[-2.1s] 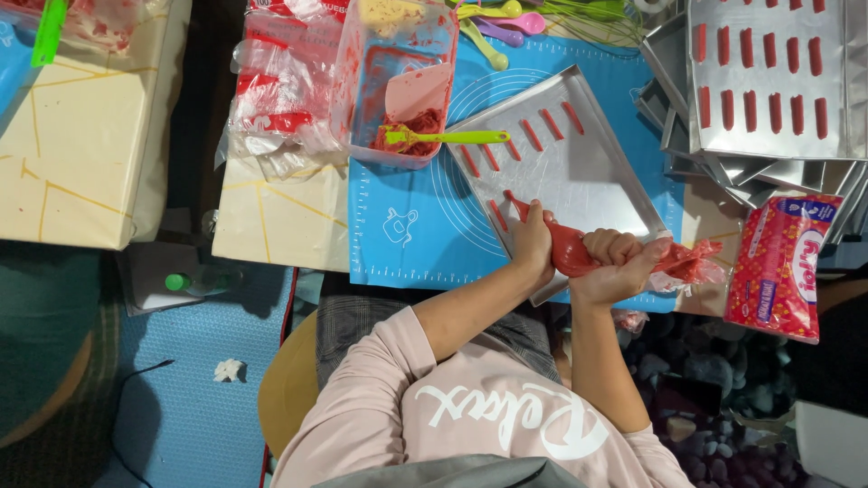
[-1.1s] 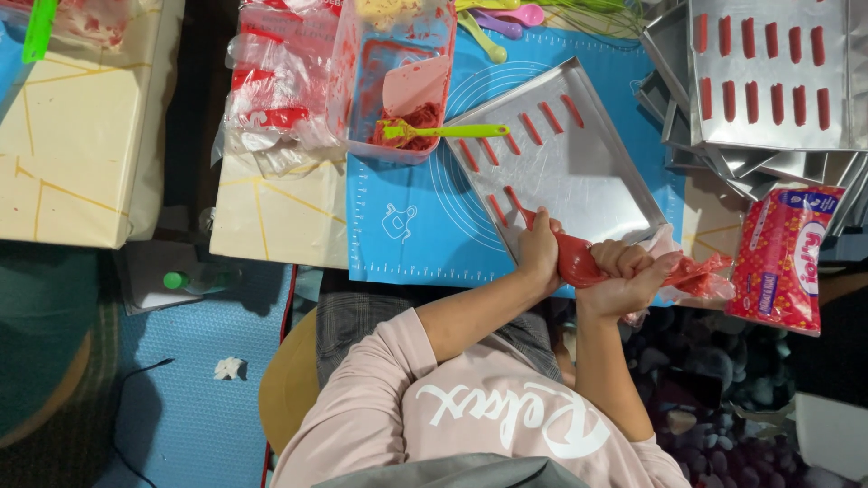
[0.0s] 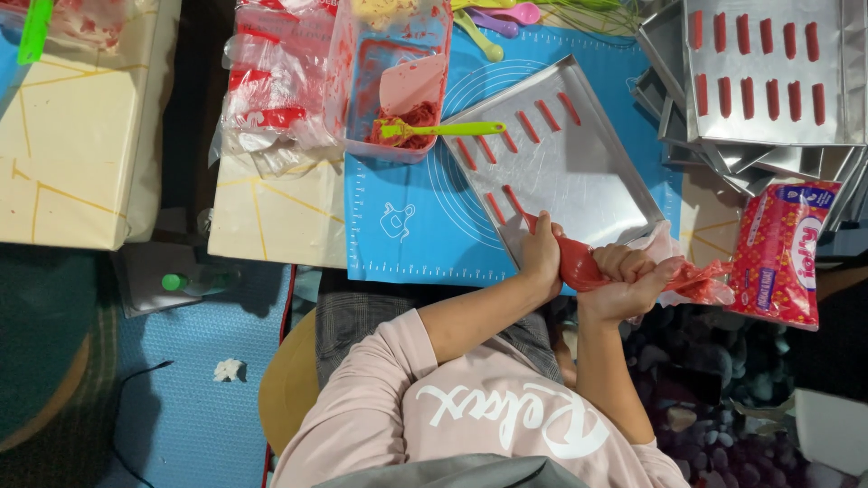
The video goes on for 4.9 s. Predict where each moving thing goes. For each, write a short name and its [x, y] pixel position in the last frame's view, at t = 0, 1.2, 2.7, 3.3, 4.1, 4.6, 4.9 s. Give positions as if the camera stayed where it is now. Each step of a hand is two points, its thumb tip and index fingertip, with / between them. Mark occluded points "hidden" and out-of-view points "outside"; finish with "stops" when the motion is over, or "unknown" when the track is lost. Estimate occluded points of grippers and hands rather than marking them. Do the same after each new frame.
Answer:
red piping bag: [582, 266] [593, 221] [598, 234] [601, 245] [602, 246] [617, 258] [612, 257]
left hand: [547, 216]/[559, 240] [546, 177]/[565, 187] [556, 191]/[570, 205] [565, 203]/[578, 216] [565, 206]/[576, 217] [630, 228]/[608, 218] [623, 223]/[594, 241]
right hand: [677, 266]/[627, 288] [699, 210]/[646, 237] [705, 224]/[651, 251] [713, 241]/[657, 266] [712, 242]/[658, 265] [729, 261]/[673, 286] [719, 270]/[664, 288]

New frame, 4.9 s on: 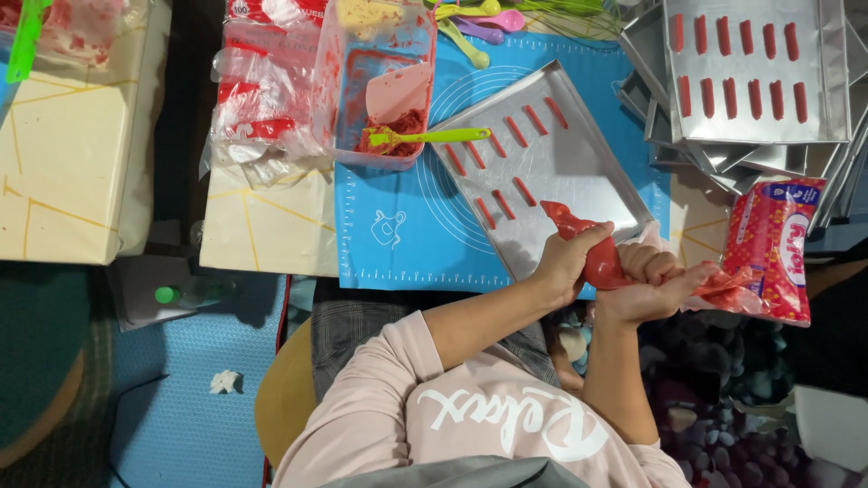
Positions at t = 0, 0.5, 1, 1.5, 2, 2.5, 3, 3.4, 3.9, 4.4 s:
red piping bag: [602, 260] [609, 249] [611, 224] [606, 222] [604, 221] [605, 223] [609, 228] [613, 236] [620, 245] [622, 251]
left hand: [612, 227]/[584, 245] [607, 199]/[613, 204] [586, 167]/[589, 185] [578, 165]/[578, 186] [577, 167]/[575, 187] [575, 168]/[575, 187] [576, 170]/[578, 191] [580, 177]/[584, 198] [584, 184]/[591, 206] [587, 189]/[594, 210]
right hand: [708, 272]/[655, 291] [723, 271]/[663, 290] [729, 238]/[663, 259] [718, 229]/[658, 251] [713, 226]/[656, 249] [713, 225]/[655, 249] [717, 233]/[658, 255] [724, 240]/[666, 262] [732, 253]/[669, 272] [732, 261]/[672, 279]

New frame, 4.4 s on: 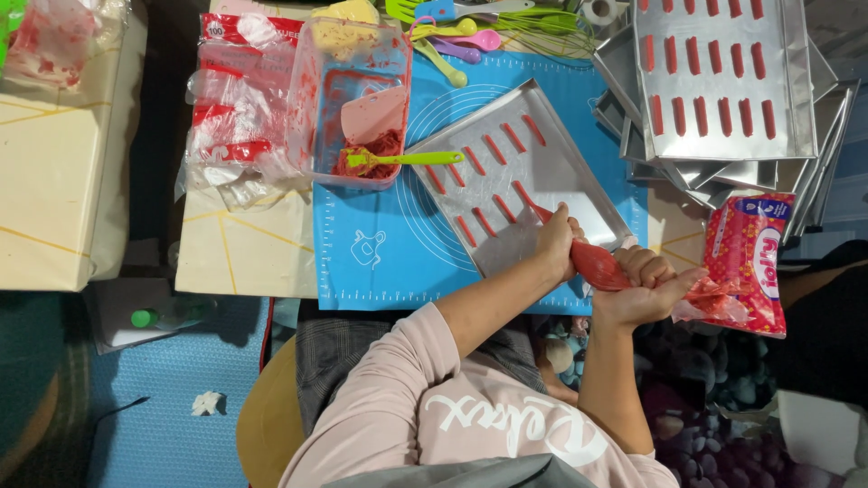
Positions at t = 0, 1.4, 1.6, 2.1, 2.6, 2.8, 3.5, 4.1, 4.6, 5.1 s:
red piping bag: [598, 266] [607, 227] [601, 222] [601, 223] [603, 225] [605, 229] [613, 244] [618, 250] [617, 251] [628, 250]
left hand: [564, 204]/[571, 225] [571, 177]/[587, 184] [558, 171]/[575, 185] [557, 174]/[573, 186] [560, 174]/[577, 188] [559, 178]/[577, 191] [576, 194]/[590, 203] [581, 205]/[591, 213] [581, 204]/[589, 212] [616, 201]/[615, 222]
right hand: [702, 276]/[646, 293] [715, 230]/[660, 254] [713, 225]/[653, 244] [710, 225]/[652, 243] [712, 227]/[654, 247] [716, 232]/[658, 252] [720, 247]/[666, 269] [727, 258]/[669, 279] [723, 256]/[668, 277] [745, 270]/[682, 286]

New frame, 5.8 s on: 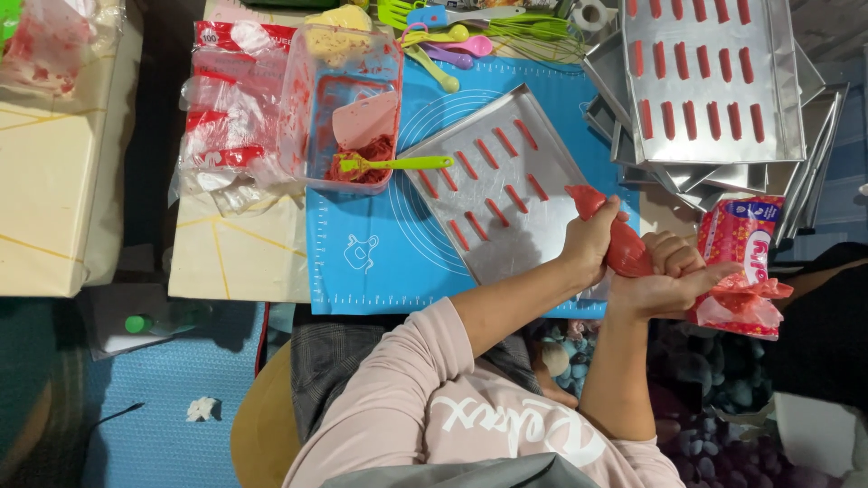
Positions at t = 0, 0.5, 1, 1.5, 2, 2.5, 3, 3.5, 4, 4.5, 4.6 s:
red piping bag: [625, 248] [622, 236] [620, 228] [618, 226] [617, 227] [622, 233] [628, 244] [633, 250] stops
left hand: [618, 199]/[623, 218] [598, 177]/[609, 193] [590, 169]/[600, 187] [586, 169]/[597, 187] [588, 173]/[596, 185] [589, 176]/[599, 192] [593, 184]/[600, 202] [598, 190]/[607, 210] stops
right hand: [735, 270]/[673, 288] [732, 251]/[672, 271] [727, 243]/[670, 262] [719, 236]/[665, 255] [722, 237]/[666, 256] [729, 245]/[673, 264] [735, 257]/[677, 277] [744, 266]/[683, 284] stops

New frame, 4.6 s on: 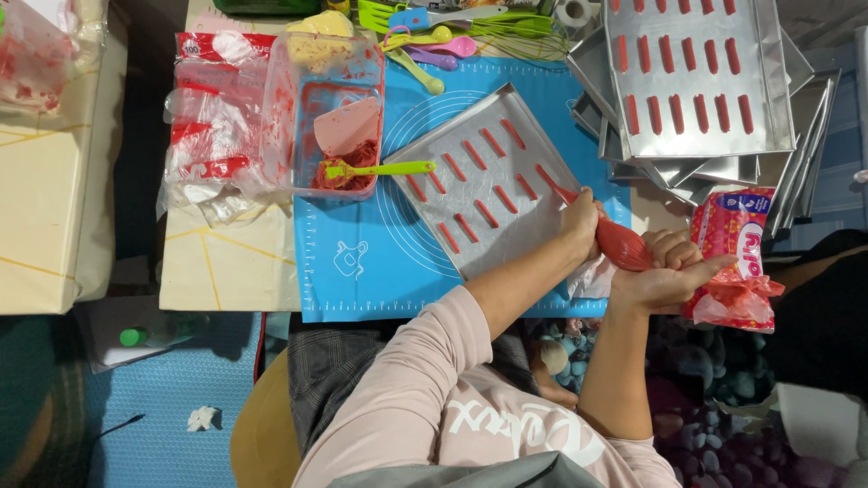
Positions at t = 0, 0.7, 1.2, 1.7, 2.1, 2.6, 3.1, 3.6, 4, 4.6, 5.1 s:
red piping bag: [624, 245] [639, 252] [553, 317] [496, 334] [498, 300] [553, 297] [527, 296] [507, 300] [505, 292] [531, 284] [529, 287]
metal baking tray with red dough strips: [499, 199] [499, 199] [503, 197] [499, 188] [499, 162] stops
left hand: [588, 187]/[595, 205] [622, 189]/[616, 210] [570, 308]/[543, 251] [488, 320]/[483, 275] [494, 284]/[481, 238] [560, 315]/[535, 248] [546, 258]/[541, 267] [514, 238]/[514, 258] [494, 227]/[492, 240] [568, 297]/[560, 256] [549, 273]/[548, 268]
right hand: [731, 258]/[674, 278] [759, 286]/[693, 299] [598, 316]/[570, 311] [527, 319]/[492, 307] [531, 277]/[492, 270] [682, 324]/[614, 344] [623, 324]/[566, 345] [600, 324]/[546, 349] [568, 291]/[541, 308] [596, 302]/[557, 299] [598, 291]/[558, 306]

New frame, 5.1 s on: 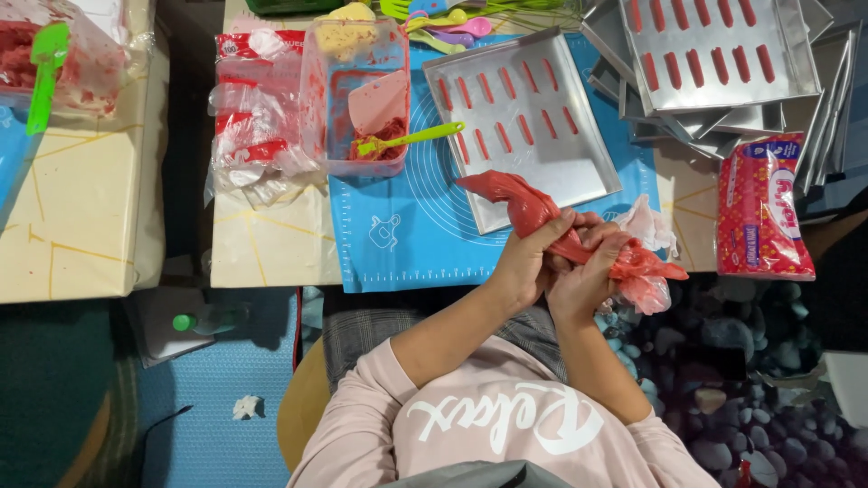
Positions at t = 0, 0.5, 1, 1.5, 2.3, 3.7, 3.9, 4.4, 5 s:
red piping bag: [560, 236] [557, 242] [540, 246] [532, 242] [540, 252] [526, 262] [529, 265] [522, 255] [516, 238]
left hand: [579, 220]/[577, 219] [564, 202]/[571, 224] [555, 187]/[549, 204] [532, 189]/[530, 198] [549, 202]/[541, 216] [533, 219]/[528, 229] [541, 218]/[536, 230] [519, 203]/[522, 224] [509, 191]/[511, 212]
right hand: [629, 229]/[590, 250] [621, 247]/[583, 265] [614, 265]/[582, 281] [618, 276]/[578, 291] [634, 259]/[582, 291] [538, 241]/[536, 263] [540, 242]/[534, 247] [516, 248]/[523, 256] [516, 227]/[525, 242]

